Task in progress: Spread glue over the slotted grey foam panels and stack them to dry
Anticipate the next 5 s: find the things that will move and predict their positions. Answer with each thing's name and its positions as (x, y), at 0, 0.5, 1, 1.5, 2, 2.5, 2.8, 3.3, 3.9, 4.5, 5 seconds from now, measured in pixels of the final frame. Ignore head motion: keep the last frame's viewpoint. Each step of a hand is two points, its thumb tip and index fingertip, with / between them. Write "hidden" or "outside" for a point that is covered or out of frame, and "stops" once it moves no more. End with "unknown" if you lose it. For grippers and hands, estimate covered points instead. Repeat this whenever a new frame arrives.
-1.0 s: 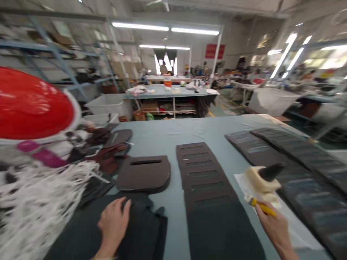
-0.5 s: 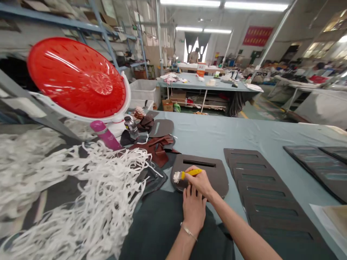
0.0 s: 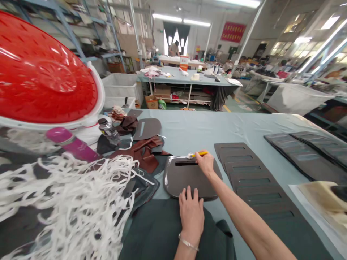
yellow-handled glue brush: (198, 155) (241, 197) (220, 203) (190, 170) (199, 164) (234, 173) (238, 175) (231, 175) outside outside outside
slotted grey foam panel: (191, 177) (191, 177) (191, 177) (191, 177) (191, 177) (189, 177) (191, 177) (203, 178) (276, 255) outside outside
left hand: (200, 199)/(197, 190) (201, 197)/(198, 190) (173, 180)/(175, 180) (187, 191)/(185, 182) (189, 190)/(186, 182) (209, 175)/(210, 173) (218, 170)/(215, 171) (218, 175)/(216, 168) outside/(267, 246) outside outside/(277, 259)
right hand: (198, 153)/(198, 155) (239, 190)/(239, 195) (219, 200)/(219, 203) (196, 170)/(194, 170) (199, 163)/(197, 164) (230, 173)/(225, 171) (233, 175)/(227, 174) (224, 176)/(222, 177) (330, 247)/(331, 246) outside/(344, 253) (340, 256)/(339, 251)

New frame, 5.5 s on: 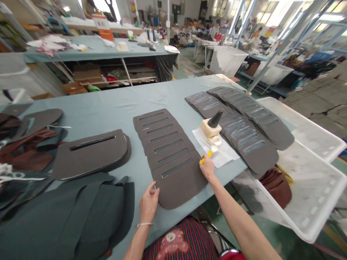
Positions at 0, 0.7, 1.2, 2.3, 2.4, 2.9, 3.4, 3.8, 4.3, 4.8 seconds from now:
yellow-handled glue brush: (208, 155) (206, 154) (162, 165) (149, 167) (186, 158) (212, 163) (213, 163) (204, 153) (35, 158) (39, 139)
slotted grey foam panel: (181, 180) (182, 178) (177, 165) stops
dark green fabric piece: (62, 220) (62, 220) (42, 240) (124, 236) (175, 215) (191, 194) (189, 193) (176, 185) stops
left hand: (158, 189)/(155, 182) (153, 191)/(151, 183) (48, 230)/(48, 235) unknown
right hand: (202, 160)/(202, 158) (200, 160)/(201, 157) (154, 178)/(156, 176) (144, 210)/(145, 183) (184, 186)/(183, 168) (211, 176)/(206, 170) (209, 174)/(206, 170) (197, 159)/(198, 153) (33, 158)/(39, 158) (39, 135)/(46, 136)

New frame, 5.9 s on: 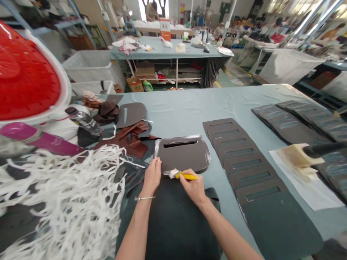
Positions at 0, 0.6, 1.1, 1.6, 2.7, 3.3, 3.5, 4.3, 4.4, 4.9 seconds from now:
yellow-handled glue brush: (182, 176) (180, 147) (189, 140) (218, 148) (249, 168) outside outside (331, 221) stops
slotted grey foam panel: (182, 155) (182, 155) (182, 155) (179, 157) (205, 182) (281, 243) (283, 236) stops
left hand: (159, 160)/(161, 158) (173, 166)/(171, 159) (173, 166)/(171, 158) (192, 151)/(192, 150) (209, 181)/(206, 168) (282, 253)/(266, 243) (280, 246)/(262, 236) (275, 246)/(265, 229) stops
right hand: (184, 176)/(183, 176) (182, 146)/(181, 146) (187, 140)/(185, 141) (213, 149)/(210, 145) (244, 165)/(241, 164) (334, 237)/(334, 235) (332, 228)/(331, 226) (318, 221)/(319, 219) stops

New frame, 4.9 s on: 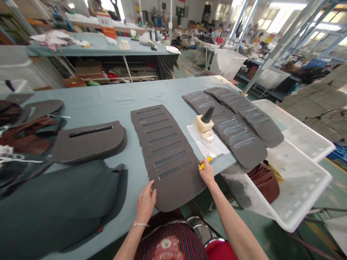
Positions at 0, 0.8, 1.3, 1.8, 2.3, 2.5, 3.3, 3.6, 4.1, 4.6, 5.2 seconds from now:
yellow-handled glue brush: (206, 162) (206, 162) (205, 162) (206, 162) (206, 160) (198, 162) (190, 162) (197, 159) (188, 163) (159, 162) (185, 148)
left hand: (154, 190)/(154, 181) (153, 189)/(152, 182) (154, 190)/(151, 183) (154, 190)/(152, 183) (154, 190)/(152, 183) (154, 192)/(151, 184) (157, 194)/(155, 186) (157, 194)/(155, 186) (156, 194)/(154, 186) (152, 178)/(152, 172) (153, 177)/(152, 172)
right hand: (200, 166)/(201, 164) (201, 167)/(200, 165) (201, 167)/(200, 164) (202, 168)/(201, 165) (199, 165)/(202, 162) (192, 165)/(194, 158) (192, 160)/(190, 161) (197, 158)/(195, 159) (185, 163)/(184, 164) (162, 160)/(160, 161) (184, 149)/(183, 150)

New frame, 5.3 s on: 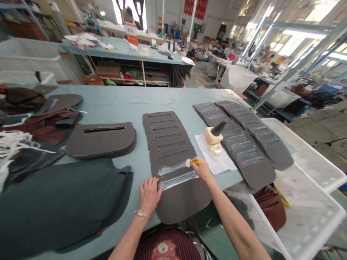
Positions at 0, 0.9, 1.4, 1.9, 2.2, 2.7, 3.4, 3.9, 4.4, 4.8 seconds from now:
yellow-handled glue brush: (194, 162) (166, 162) (226, 153) (227, 151) (224, 155) (164, 154) (189, 146) (186, 141) (188, 141) (166, 140)
left hand: (159, 186)/(159, 180) (159, 178)/(160, 171) (155, 176)/(152, 174) (148, 191)/(145, 195) (146, 179)/(148, 176) (154, 166)/(153, 162) (153, 163)/(152, 161) (153, 161)/(154, 156) (152, 157)/(154, 154) (151, 153)/(152, 150)
right hand: (195, 162)/(193, 163) (167, 161)/(165, 161) (226, 151)/(224, 152) (227, 150)/(226, 150) (223, 153)/(222, 154) (166, 153)/(166, 153) (188, 145)/(188, 146) (185, 140)/(185, 141) (187, 140)/(187, 141) (167, 141)/(166, 141)

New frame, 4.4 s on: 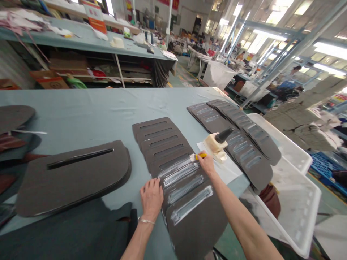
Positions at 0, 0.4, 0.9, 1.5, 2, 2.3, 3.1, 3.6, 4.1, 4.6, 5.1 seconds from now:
yellow-handled glue brush: (198, 157) (173, 161) (174, 159) (190, 154) (194, 152) (172, 164) (198, 158) (173, 181) (177, 186) (185, 182) (208, 171)
left hand: (160, 186)/(161, 181) (157, 180)/(158, 175) (156, 181)/(157, 175) (157, 181)/(157, 175) (158, 180)/(157, 175) (158, 181)/(158, 176) (156, 193)/(161, 185) (164, 203)/(165, 194) stops
right hand: (198, 156)/(197, 157) (175, 162)/(174, 161) (174, 160)/(173, 161) (189, 156)/(187, 156) (193, 153)/(191, 153) (177, 164)/(174, 164) (200, 160)/(197, 159) (174, 183)/(171, 183) (180, 185)/(177, 185) (189, 184)/(186, 182) (210, 171)/(208, 172)

